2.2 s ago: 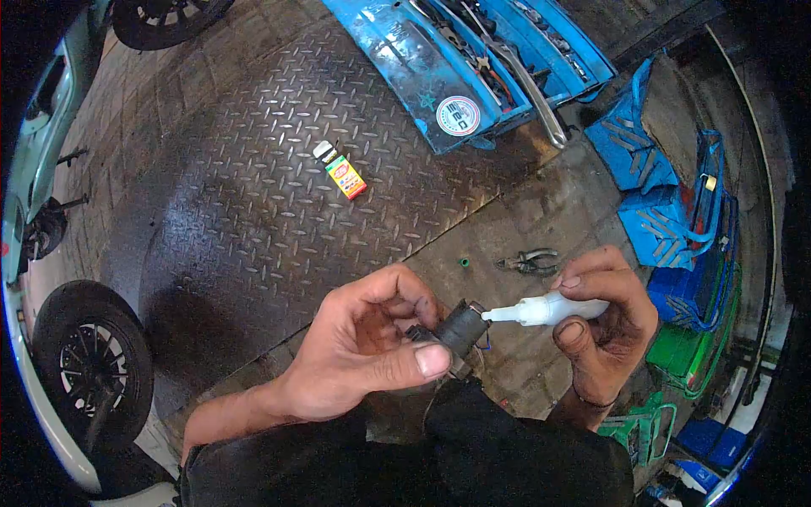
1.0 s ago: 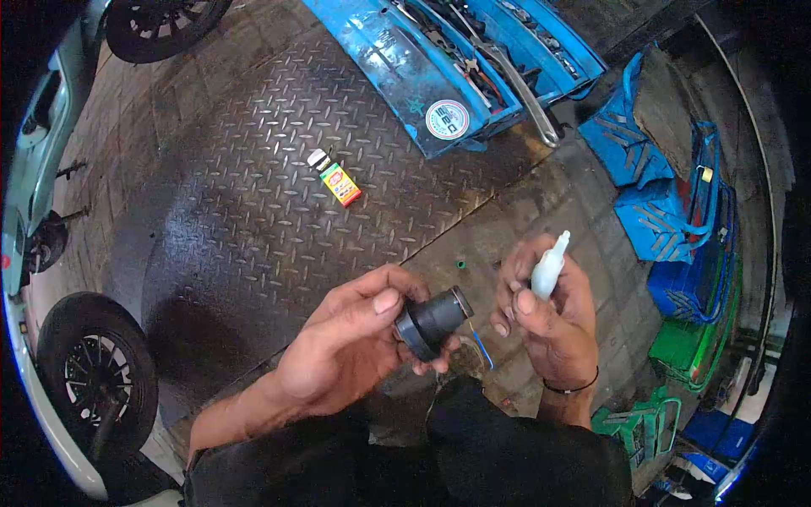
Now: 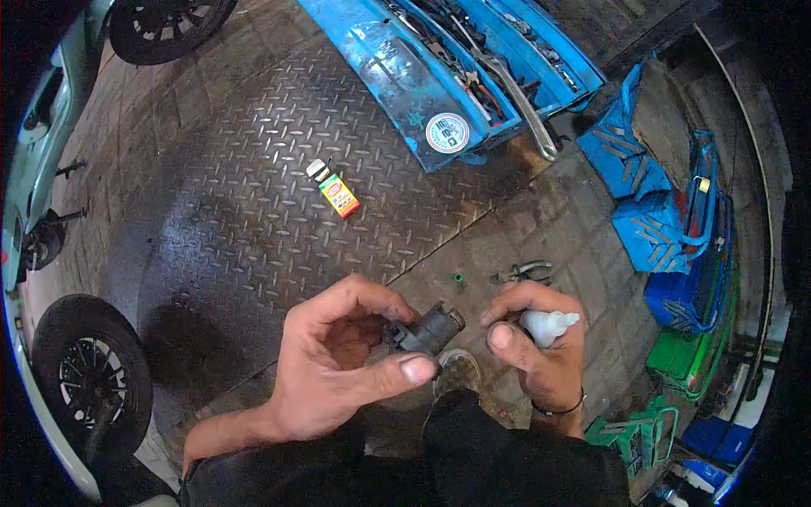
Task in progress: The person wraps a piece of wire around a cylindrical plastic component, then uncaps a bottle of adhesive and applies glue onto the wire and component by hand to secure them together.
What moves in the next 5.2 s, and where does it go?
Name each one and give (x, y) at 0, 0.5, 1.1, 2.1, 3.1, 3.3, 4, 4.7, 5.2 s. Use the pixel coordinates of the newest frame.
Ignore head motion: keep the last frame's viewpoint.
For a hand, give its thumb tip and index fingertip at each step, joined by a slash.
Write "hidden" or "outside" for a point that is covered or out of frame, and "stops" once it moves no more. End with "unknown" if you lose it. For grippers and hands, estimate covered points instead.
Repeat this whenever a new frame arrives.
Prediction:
black cylindrical plastic component with blue wire: (430, 332) (432, 334) (434, 360) (432, 340) (403, 322) (385, 320) (383, 303) (403, 303) (420, 284)
small white glue bottle: (546, 327) (536, 339) (539, 328) (575, 307) (551, 309) (551, 309) (521, 311) (490, 311) (509, 312)
left hand: (426, 370)/(409, 319) (415, 339)/(409, 319) (444, 390)/(431, 348) (387, 314)/(417, 317) (345, 281)/(401, 291) (333, 283)/(394, 283) (323, 293)/(397, 283) (347, 295)/(409, 291) (377, 299)/(432, 288)
right hand: (486, 338)/(486, 321) (457, 347)/(474, 320) (463, 347)/(479, 331) (527, 293)/(519, 300) (498, 304)/(497, 304) (499, 303)/(500, 303) (456, 311)/(459, 289) (422, 292)/(436, 270) (453, 291)/(462, 282)

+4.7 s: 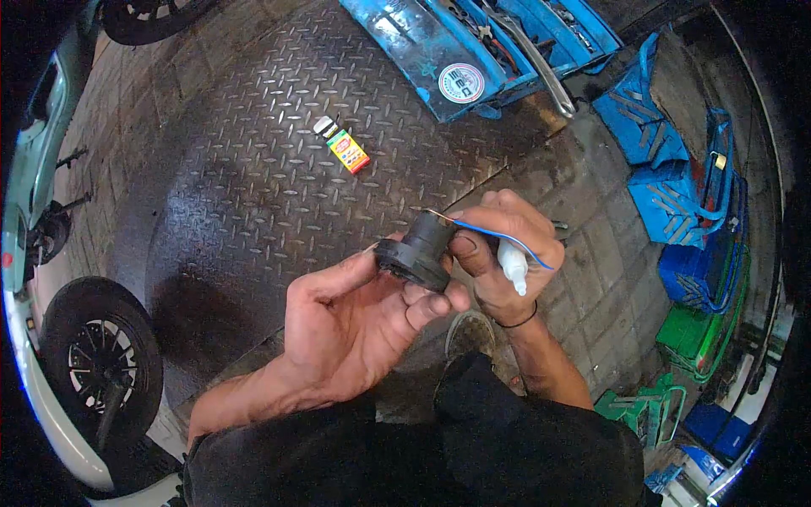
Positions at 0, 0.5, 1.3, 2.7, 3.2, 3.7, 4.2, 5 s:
black cylindrical plastic component with blue wire: (418, 252) (437, 230) (430, 242) (396, 282) (392, 281) (400, 288) (397, 287) (406, 282)
small white glue bottle: (513, 262) (535, 264) (550, 275) hidden hidden hidden hidden hidden
left hand: (356, 244)/(425, 238) (390, 247)/(450, 237) (425, 284)/(419, 249) (384, 315)/(375, 262) (404, 307)/(385, 276) (412, 298)/(395, 283) (414, 292)/(399, 294) (400, 271)/(399, 289)
right hand: (439, 240)/(455, 216) (473, 240)/(484, 230) (490, 257)/(496, 251) (464, 285)/(454, 239) (433, 291)/(436, 270) (429, 302)/(438, 286) (417, 303)/(431, 285) (442, 288)/(446, 274)

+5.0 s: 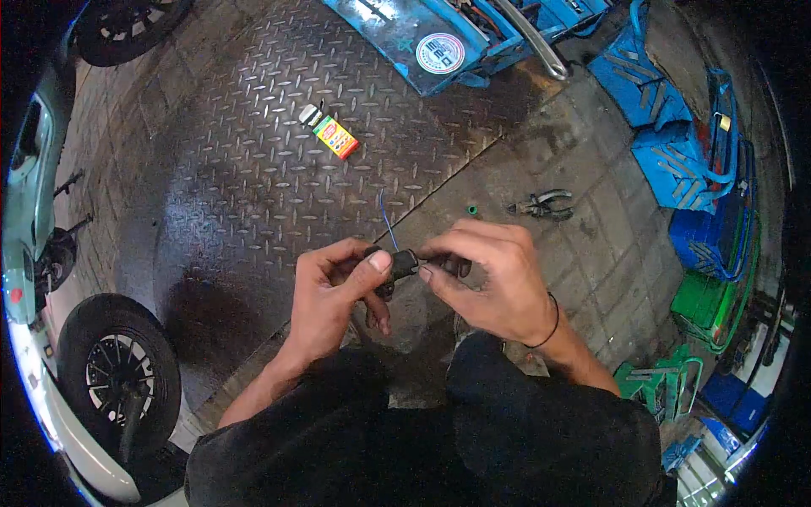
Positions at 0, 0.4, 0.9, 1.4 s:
left hand: (385, 255)/(389, 274) (403, 277)/(394, 274) (411, 279)/(390, 291) (402, 267)/(387, 277)
right hand: (432, 271)/(435, 255) (429, 277)/(431, 261) (417, 288)/(432, 269) (422, 278)/(433, 261)

